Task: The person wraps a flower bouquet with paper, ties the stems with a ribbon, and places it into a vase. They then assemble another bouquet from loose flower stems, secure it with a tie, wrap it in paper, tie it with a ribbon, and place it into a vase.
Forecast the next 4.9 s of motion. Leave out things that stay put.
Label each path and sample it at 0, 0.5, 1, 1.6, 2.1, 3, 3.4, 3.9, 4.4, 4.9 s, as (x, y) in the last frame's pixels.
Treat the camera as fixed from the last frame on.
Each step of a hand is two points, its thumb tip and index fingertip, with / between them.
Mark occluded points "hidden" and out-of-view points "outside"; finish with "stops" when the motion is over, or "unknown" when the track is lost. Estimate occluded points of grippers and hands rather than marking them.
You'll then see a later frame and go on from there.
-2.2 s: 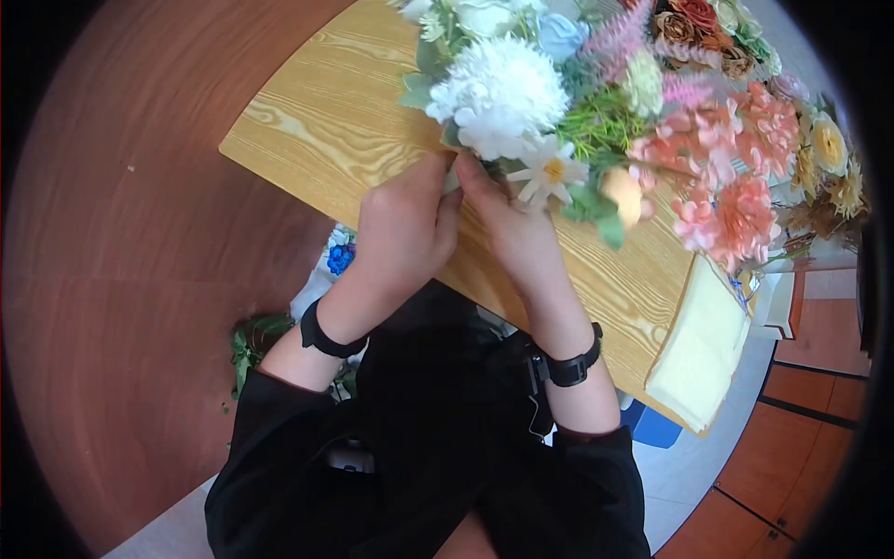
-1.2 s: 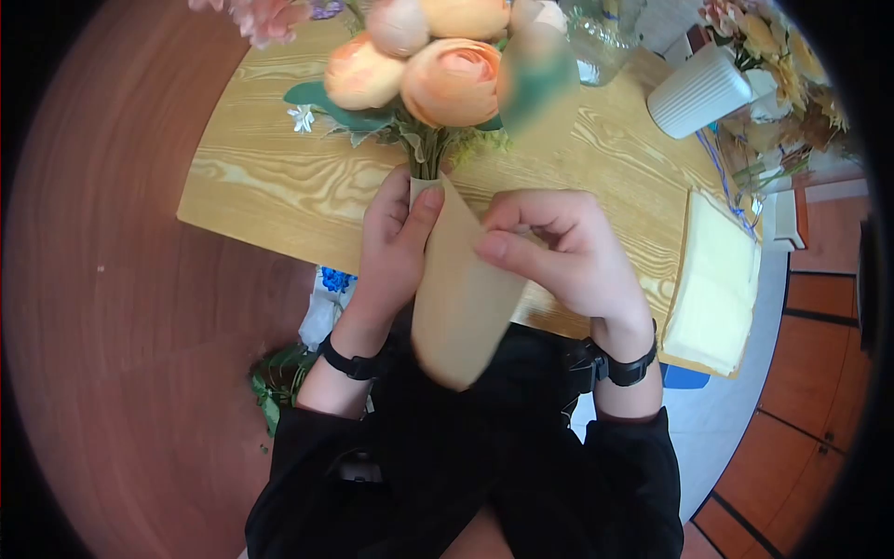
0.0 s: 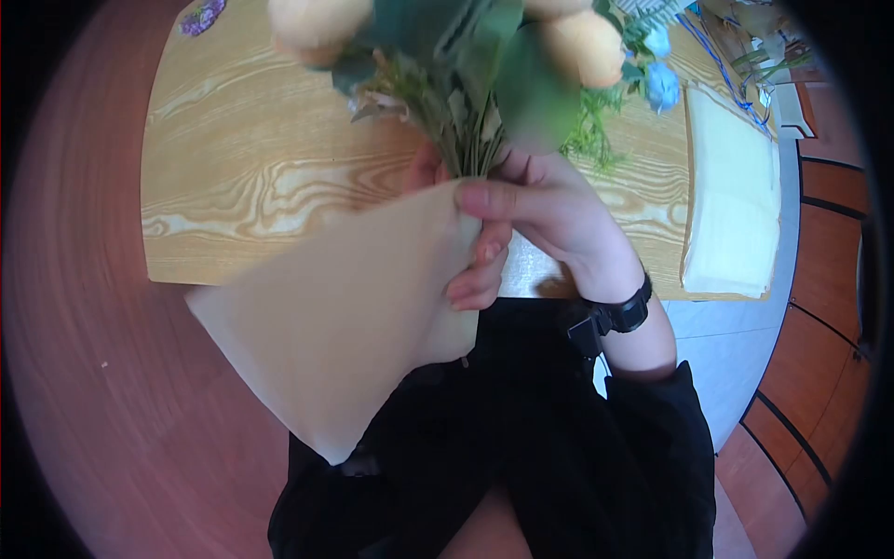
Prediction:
mixed flower bouquet: (468, 63) (508, 54) (536, 46) (551, 39) (517, 11) (430, 5) (539, 37) (661, 80) (668, 51) (668, 61)
beige wrapping paper sheet: (356, 307) (377, 254) (384, 226) (382, 165) (336, 157) (442, 215) (507, 278) (508, 312) (479, 246) (409, 121)
left hand: (407, 154)/(491, 202) (397, 232)/(484, 244) (472, 284)/(474, 285) (432, 289)/(434, 250) (397, 186)/(369, 120) (391, 206)/(357, 133) (479, 228)/(464, 152) (544, 197)/(603, 310) (500, 280)/(529, 280) (487, 209)/(484, 150)
right hand: (458, 195)/(444, 198) (477, 146)/(463, 154) (486, 119)/(475, 126) (462, 93)/(475, 124) (421, 123)/(414, 125) (515, 205)/(502, 174) (548, 294)/(546, 268) (603, 225)/(577, 169) (599, 206)/(569, 124) (509, 134)/(507, 114)

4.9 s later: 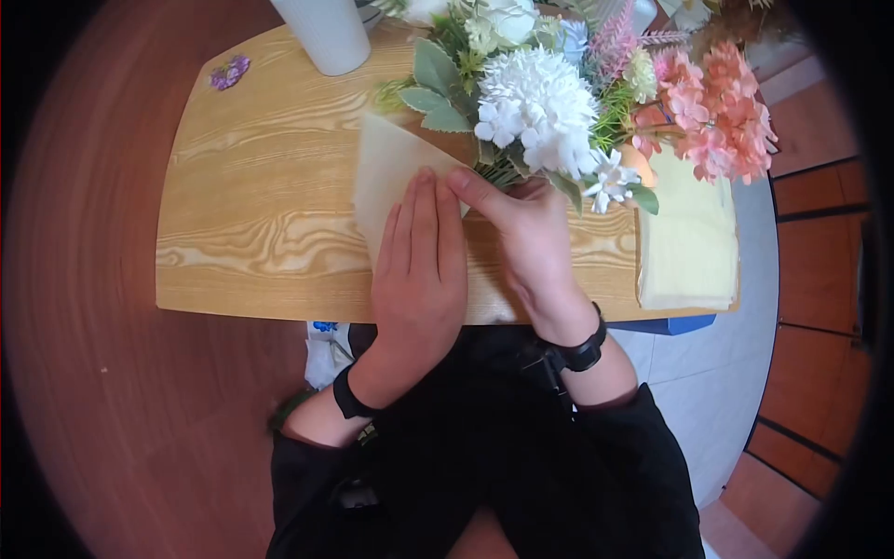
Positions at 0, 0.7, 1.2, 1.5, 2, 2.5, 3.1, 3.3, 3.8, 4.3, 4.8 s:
mixed flower bouquet: (566, 112) (535, 109) (541, 115) (521, 108) (498, 118) (486, 129) (460, 134) (464, 135) (471, 134) (524, 112) (504, 115)
beige wrapping paper sheet: (395, 175) (441, 192) (452, 219) (460, 262) (470, 297) (454, 305) (423, 299) (425, 305) (414, 296) (408, 239) (408, 191)
left hand: (450, 238)/(444, 193) (419, 217)/(423, 186) (436, 225)/(433, 188) (458, 236)/(447, 193) (474, 259)/(484, 254) (449, 249)/(481, 249) (410, 237)/(439, 281) (412, 240)/(456, 278) (427, 251)/(469, 271) (388, 326)/(400, 343) (401, 243)/(397, 195)
right hand: (458, 180)/(459, 168) (452, 169)/(446, 154) (466, 179)/(470, 140) (461, 188)/(457, 163) (462, 203)/(446, 192) (464, 221)/(447, 216) (461, 255)/(454, 260) (455, 250)/(446, 255) (453, 239)/(445, 245) (467, 198)/(457, 199) (432, 188)/(433, 198)

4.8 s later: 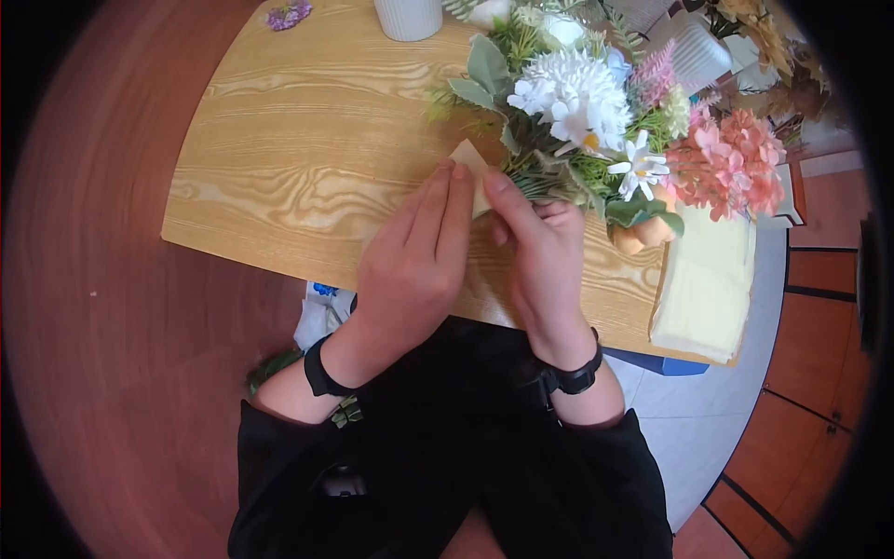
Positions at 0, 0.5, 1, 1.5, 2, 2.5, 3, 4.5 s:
mixed flower bouquet: (587, 126) (595, 111) (576, 121) (551, 122) (570, 125) (544, 121) (576, 113) (555, 110)
beige wrapping paper sheet: (471, 175) (467, 209) (490, 249) (486, 268) (495, 286) (479, 286) (428, 208) (471, 222)
left hand: (448, 226)/(458, 176) (447, 225)/(453, 192) (479, 247)/(475, 213) (475, 272)/(492, 258) (475, 294)/(515, 299) (473, 280)/(517, 287) (473, 255)/(474, 200) (477, 241)/(440, 176)
right hand: (497, 178)/(496, 189) (489, 206)/(497, 185) (490, 215)/(489, 207) (489, 221)/(520, 246) (516, 264)/(483, 230) (502, 239)/(507, 250) (484, 184)/(496, 202) (486, 203)/(496, 211)

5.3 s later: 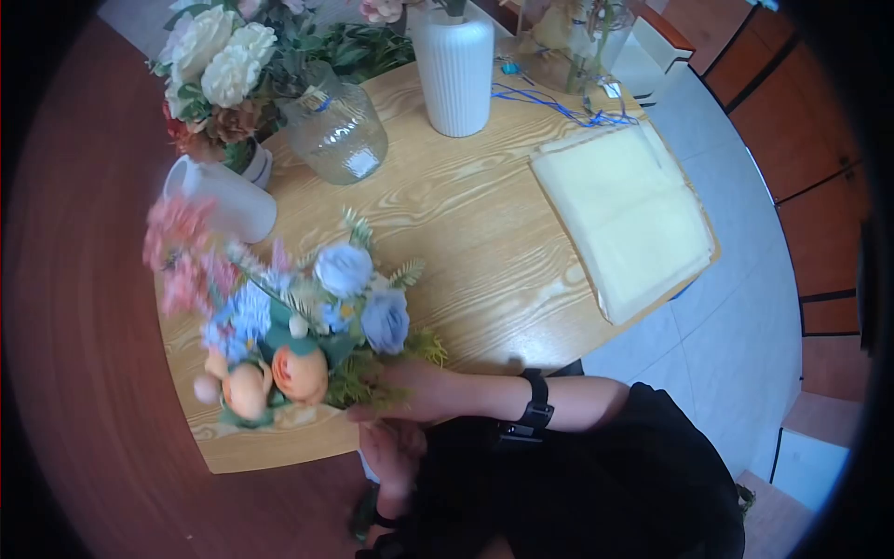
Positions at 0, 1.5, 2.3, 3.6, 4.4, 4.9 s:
mixed flower bouquet: (286, 328) (203, 329) (202, 333) (204, 328) stops
beige wrapping paper sheet: (366, 416) (270, 386) stops
short blue ribbon: hidden hidden (610, 86) (386, 183) (585, 27) hidden
left hand: (373, 427)/(390, 420) (282, 389)/(304, 389) stops
right hand: (353, 415)/(351, 383) (631, 113)/(630, 114) (615, 87)/(617, 83) (426, 168)/(439, 176) (592, 24)/(594, 32) (559, 78)/(555, 70)

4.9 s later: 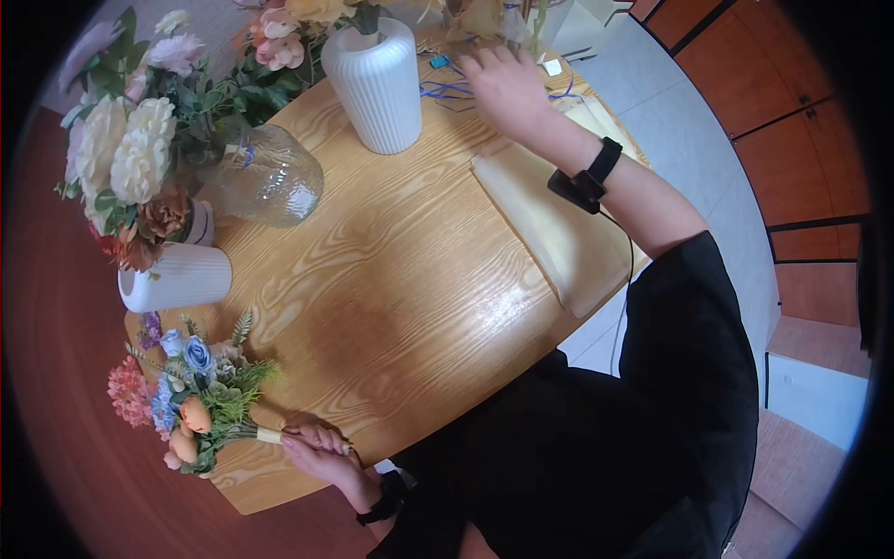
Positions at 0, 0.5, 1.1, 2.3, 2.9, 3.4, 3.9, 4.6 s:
mixed flower bouquet: (193, 395) (192, 396) (192, 396) (201, 388) (260, 342) (257, 334) (272, 329) (288, 331)
beige wrapping paper sheet: (271, 436) (271, 436) (272, 437) (285, 436) (321, 416) (312, 404) (319, 397) hidden
long blue ribbon: (450, 92) (445, 94) (472, 64) (353, 373) (331, 393) (341, 397) (337, 430) (254, 430)
left hand: (283, 440)/(293, 428) (282, 438)/(295, 429) (283, 439)/(296, 431) (287, 444)/(301, 430) (308, 425)/(326, 404) (303, 412)/(319, 402) (321, 411)/(313, 385) (342, 413)/(335, 399)
right hand: (487, 78)/(482, 69) (460, 83)/(457, 74) (465, 53)/(463, 50) (364, 396)/(370, 395) (330, 415)/(325, 415) (358, 402)/(362, 399) (326, 457)/(323, 455) (290, 480)/(274, 463)

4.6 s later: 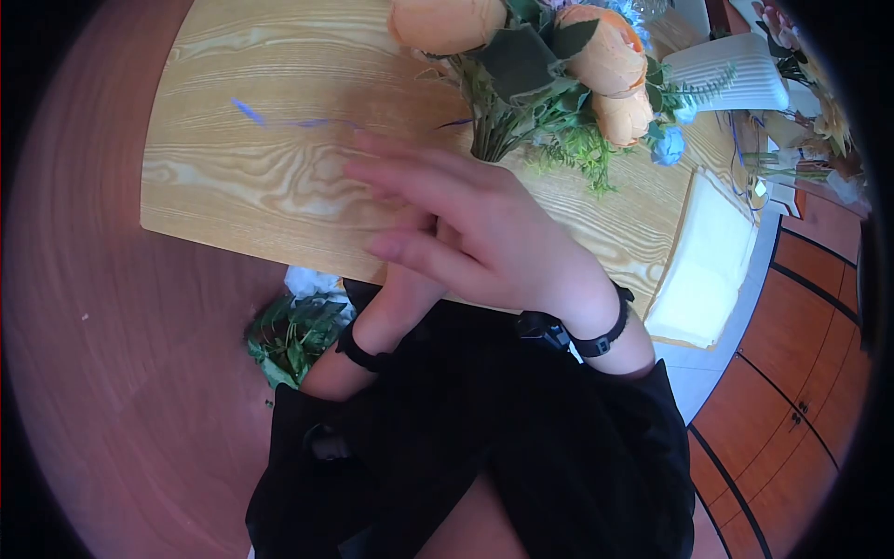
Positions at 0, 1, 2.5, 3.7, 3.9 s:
mixed flower bouquet: (538, 84) (624, 79) (551, 68) (505, 80) (519, 85)
beige wrapping paper sheet: hidden (515, 235) (457, 202) (443, 178) (452, 182)
long blue ribbon: (314, 123) (483, 218) (422, 208) (446, 190) (452, 198)
left hand: (475, 209)/(478, 188) (487, 226)/(518, 255) (431, 200)/(473, 226) (430, 182)/(434, 146) (441, 190)/(442, 153)
right hand: (392, 232)/(380, 183) (497, 188)/(465, 173) (482, 196)/(479, 196) (493, 217)/(493, 219) (494, 244)/(497, 239)

